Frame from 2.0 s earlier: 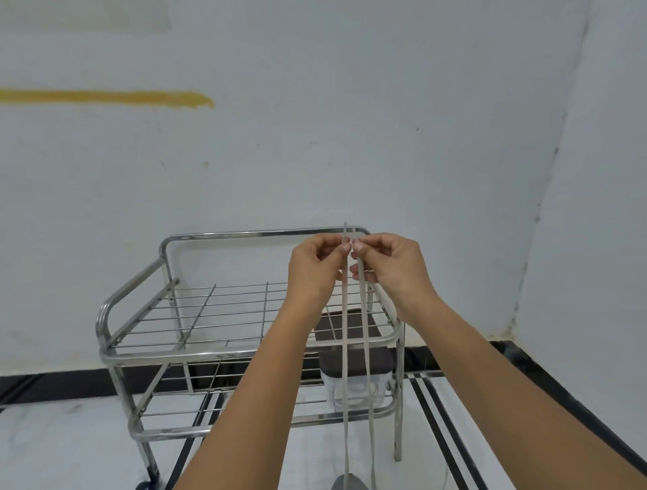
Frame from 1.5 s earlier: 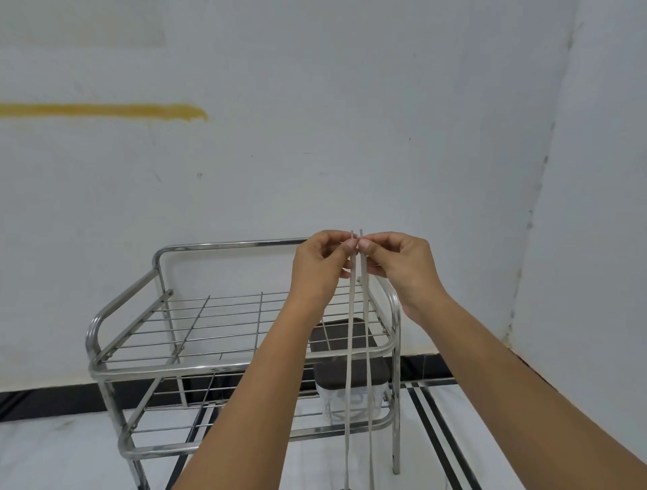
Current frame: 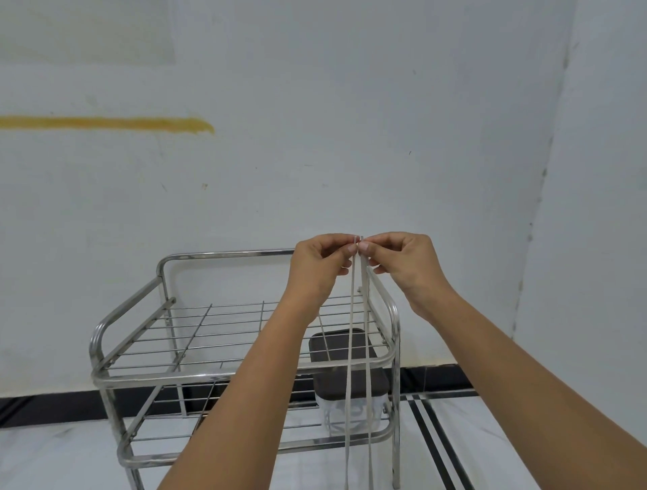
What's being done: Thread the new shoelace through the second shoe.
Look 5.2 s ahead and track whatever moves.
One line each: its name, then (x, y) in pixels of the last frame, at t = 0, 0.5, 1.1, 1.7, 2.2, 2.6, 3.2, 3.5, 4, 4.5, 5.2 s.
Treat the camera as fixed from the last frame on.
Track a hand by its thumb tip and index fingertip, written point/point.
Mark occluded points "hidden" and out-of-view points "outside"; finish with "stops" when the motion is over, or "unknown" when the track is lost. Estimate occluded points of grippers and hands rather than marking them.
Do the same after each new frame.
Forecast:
cream flat shoelace: (358, 362) (360, 361) (361, 361) (360, 361) outside outside outside outside outside outside outside
left hand: (355, 244)/(360, 237) (356, 244)/(361, 236) (356, 244)/(362, 237) (355, 246)/(361, 239) (321, 453)/(322, 452) outside outside outside outside outside outside
right hand: (359, 243)/(357, 243) (360, 243)/(359, 243) (360, 243)/(360, 243) (361, 246)/(361, 246) (357, 458)/(357, 460) outside outside outside outside outside outside

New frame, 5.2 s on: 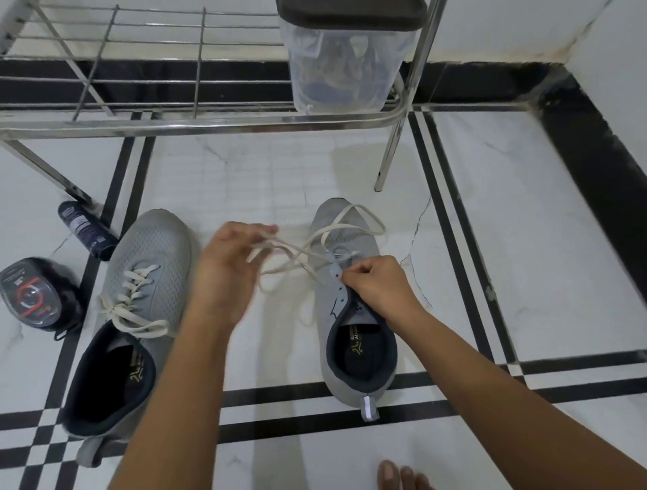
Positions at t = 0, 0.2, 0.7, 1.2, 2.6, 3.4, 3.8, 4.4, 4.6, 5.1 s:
cream flat shoelace: (313, 242) (306, 247) (313, 263) (332, 244) (350, 254) (329, 241) (342, 258) (352, 263) (350, 262) (360, 265)
left hand: (265, 231)/(259, 235) (265, 239)/(256, 255) (296, 248)/(292, 251) (350, 263)/(339, 252) (346, 260)/(343, 265) (295, 199)/(301, 210) (346, 268)/(328, 244) (346, 272)/(335, 255) (349, 272)/(336, 257) (346, 271)/(329, 255)
right hand: (345, 275)/(339, 280) (342, 275)/(337, 279) (339, 272)/(339, 276) (361, 265)/(367, 281) (362, 264)/(363, 267) (365, 263)/(373, 268) (391, 241)/(385, 246) (406, 229)/(420, 237) (369, 275)/(378, 279) (390, 236)/(401, 242)

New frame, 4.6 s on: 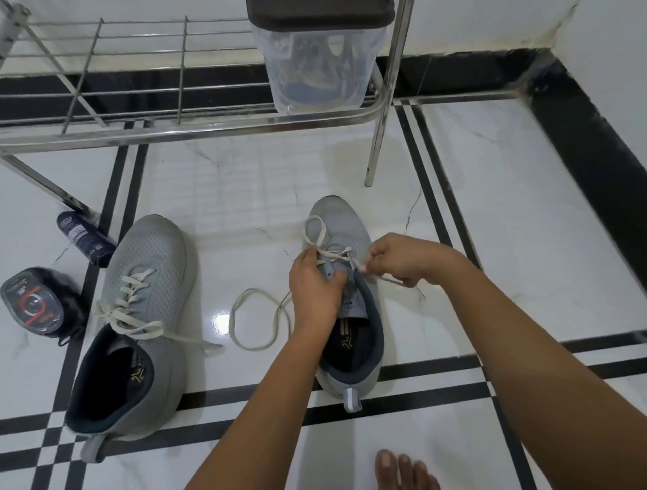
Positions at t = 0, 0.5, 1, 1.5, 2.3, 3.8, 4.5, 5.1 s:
cream flat shoelace: (340, 258) (350, 260) (346, 257) (347, 259) (367, 275) (351, 261) (357, 271) (354, 262)
left hand: (340, 267)/(327, 253) (337, 266)/(320, 251) (336, 270)/(327, 265) (321, 264)/(309, 274) (337, 245)/(340, 243) (337, 256)/(340, 254) (351, 263)/(351, 265) (372, 297)/(363, 291)
right hand: (359, 269)/(368, 273) (378, 230)/(389, 235) (378, 248)/(383, 254) (369, 265)/(363, 239) (354, 246)/(355, 265) (344, 263)/(360, 272) (364, 270)/(361, 276) (417, 219)/(421, 215)

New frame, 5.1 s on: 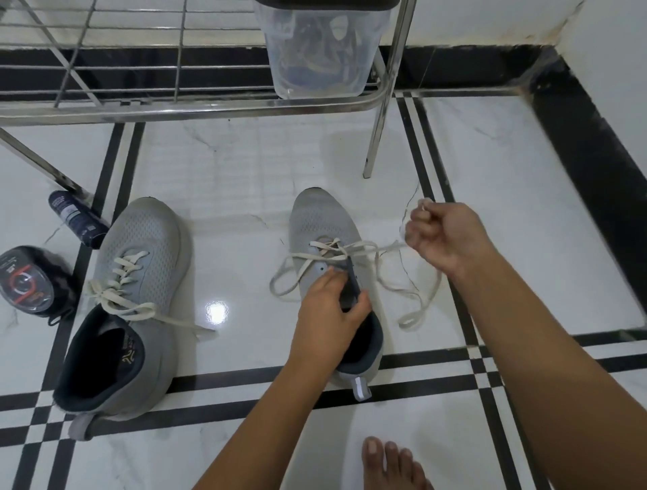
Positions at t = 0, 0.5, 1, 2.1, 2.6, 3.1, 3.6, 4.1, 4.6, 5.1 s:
cream flat shoelace: (349, 251) (355, 252) (375, 254) (362, 258) (358, 259) (373, 261) (366, 268) (326, 250) (324, 249) (318, 251)
left hand: (365, 285)/(356, 279) (359, 286)/(355, 281) (355, 287)/(349, 279) (327, 232)/(331, 256) (320, 227)/(317, 253) (330, 237)/(327, 260) (327, 226)/(328, 256) (307, 269)/(303, 252) (307, 268)/(310, 255) (249, 242)/(254, 236)
right hand: (414, 210)/(417, 206) (377, 242)/(383, 250) (389, 210)/(411, 225) (369, 233)/(375, 221) (341, 247)/(335, 228) (328, 252)/(324, 243) (327, 242)/(320, 236) (329, 253)/(328, 255) (317, 257)/(313, 258) (326, 268)/(331, 276)

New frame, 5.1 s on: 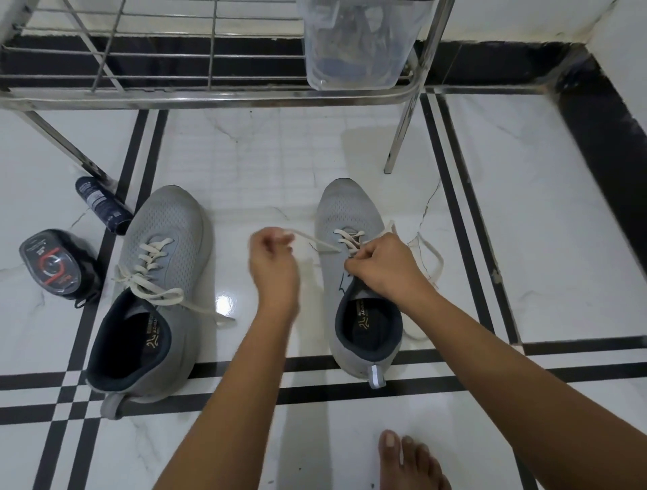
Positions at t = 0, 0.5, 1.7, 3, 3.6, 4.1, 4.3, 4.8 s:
cream flat shoelace: (342, 245) (350, 239) (360, 239) (359, 235) (350, 239) (346, 231) (346, 234) (346, 239)
left hand: (273, 234)/(280, 228) (324, 233)/(321, 234) (348, 234)/(359, 238) (337, 225)/(328, 247) (363, 229)/(354, 249) (356, 230)/(357, 255) (354, 226)/(351, 257) (329, 253)/(336, 250)
right hand: (349, 263)/(353, 271) (354, 259)/(360, 274) (368, 251)/(372, 251) (388, 239)/(393, 244) (354, 244)/(348, 234) (354, 245)/(350, 239) (350, 245)/(347, 242) (358, 252)/(357, 254)

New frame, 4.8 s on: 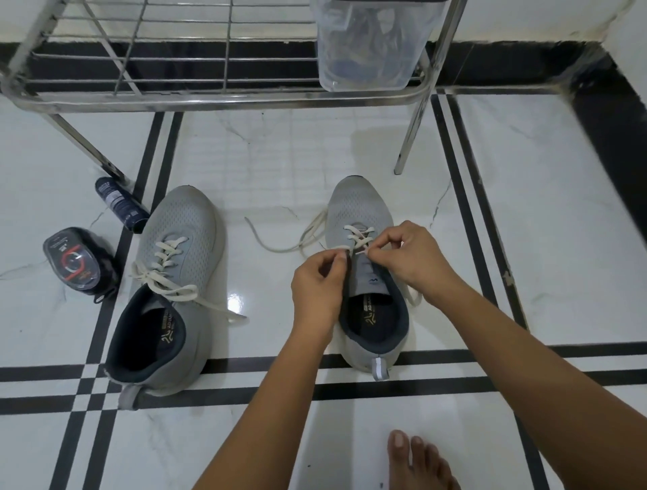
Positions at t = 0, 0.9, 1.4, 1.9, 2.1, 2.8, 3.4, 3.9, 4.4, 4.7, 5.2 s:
cream flat shoelace: (356, 238) (357, 236) (356, 237) (346, 241) (359, 233) (385, 237) (366, 232) (360, 233) (367, 233) stops
left hand: (340, 252)/(346, 249) (341, 252)/(344, 251) (340, 246)/(343, 252) (327, 253)/(315, 255) (352, 237)/(342, 218) (371, 230)/(371, 230) (313, 199)/(316, 214) (333, 215)/(326, 200) (360, 229)/(358, 230) (378, 244)/(375, 244) (382, 245)/(373, 248)
right hand: (368, 251)/(367, 253) (340, 261)/(355, 270) (359, 258)/(364, 264) (359, 256)/(365, 263) (357, 249)/(368, 253) (401, 244)/(389, 255) (414, 246)/(408, 263) (396, 248)/(389, 262) (366, 261)/(380, 259) (388, 255)/(389, 266) (398, 253)/(386, 261)

